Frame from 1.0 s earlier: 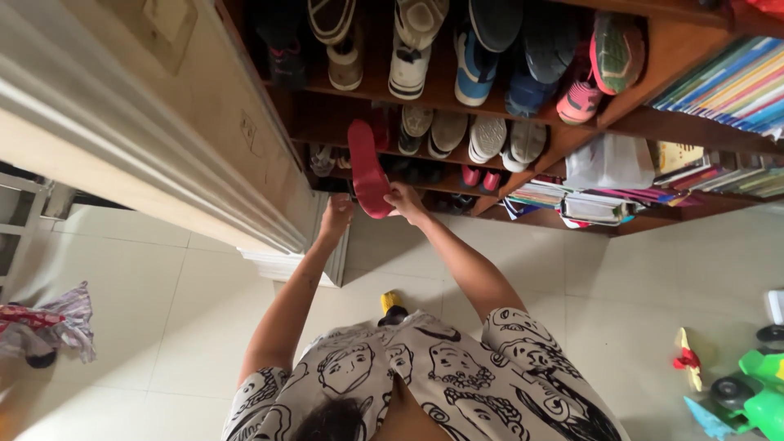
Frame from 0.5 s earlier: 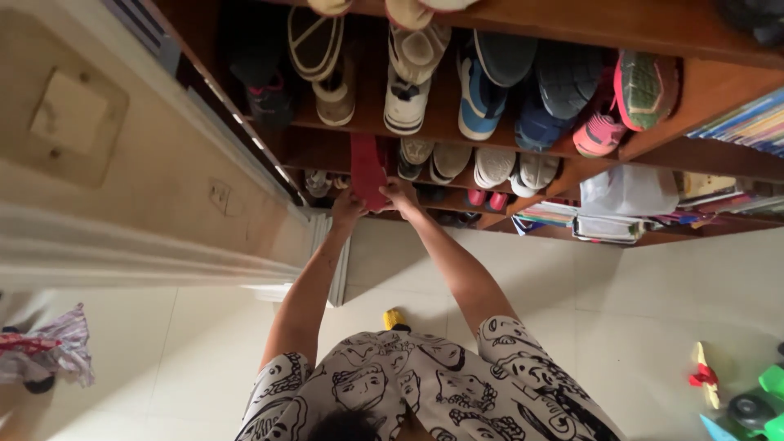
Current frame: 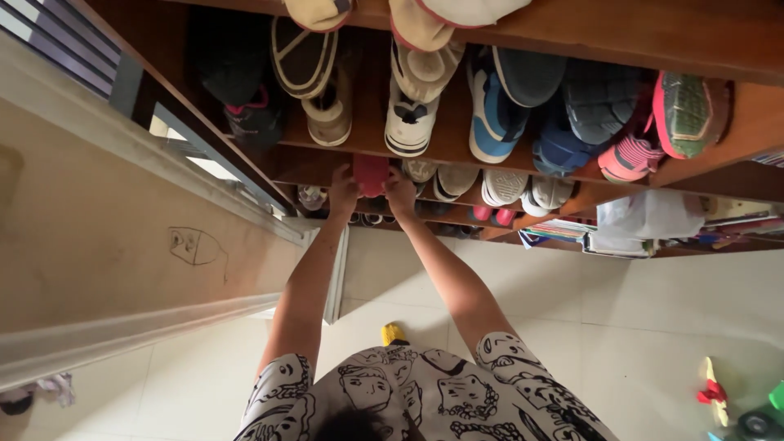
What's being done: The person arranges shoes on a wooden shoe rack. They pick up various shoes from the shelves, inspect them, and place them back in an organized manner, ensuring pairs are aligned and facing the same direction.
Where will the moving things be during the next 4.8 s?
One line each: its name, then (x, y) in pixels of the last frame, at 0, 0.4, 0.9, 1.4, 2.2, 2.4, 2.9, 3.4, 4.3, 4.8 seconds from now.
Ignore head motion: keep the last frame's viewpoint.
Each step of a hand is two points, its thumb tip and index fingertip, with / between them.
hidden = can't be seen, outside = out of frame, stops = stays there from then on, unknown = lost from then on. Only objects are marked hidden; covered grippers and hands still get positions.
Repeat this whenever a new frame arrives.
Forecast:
left hand: (361, 178)/(349, 158) (373, 173)/(363, 153) (371, 178)/(360, 159) (367, 185)/(359, 164) (352, 187)/(347, 165) (354, 186)/(349, 162) (367, 182)/(357, 160) (362, 180)/(356, 158) (382, 188)/(375, 161) (380, 187)/(369, 168)
right hand: (383, 177)/(388, 165) (391, 186)/(393, 164) (379, 195)/(389, 176) (375, 200)/(389, 181) (365, 195)/(382, 173) (365, 189)/(382, 170) (373, 172)/(393, 164) (376, 174)/(389, 165) (389, 176)/(404, 165) (390, 185)/(402, 170)

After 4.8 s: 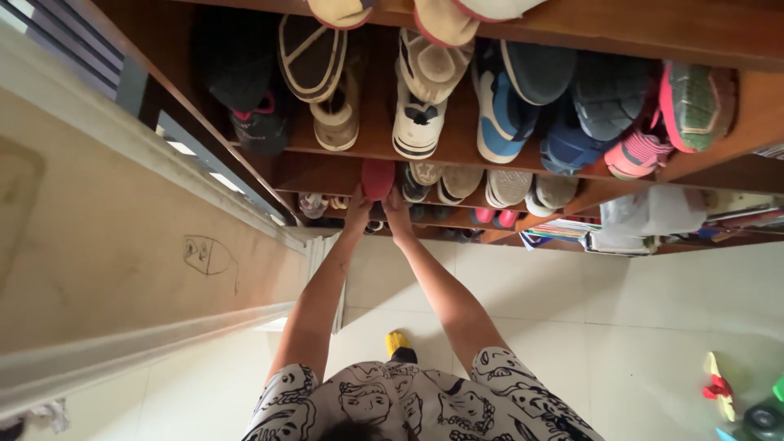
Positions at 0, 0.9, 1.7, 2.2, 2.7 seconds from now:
left hand: (373, 191)/(361, 173) (353, 265)/(356, 242) (347, 309)/(362, 297) (371, 274)/(383, 273) (461, 194)/(472, 195)
right hand: (382, 189)/(394, 174) (430, 252)/(425, 234) (522, 334)/(507, 300) (610, 223)/(601, 187) outside

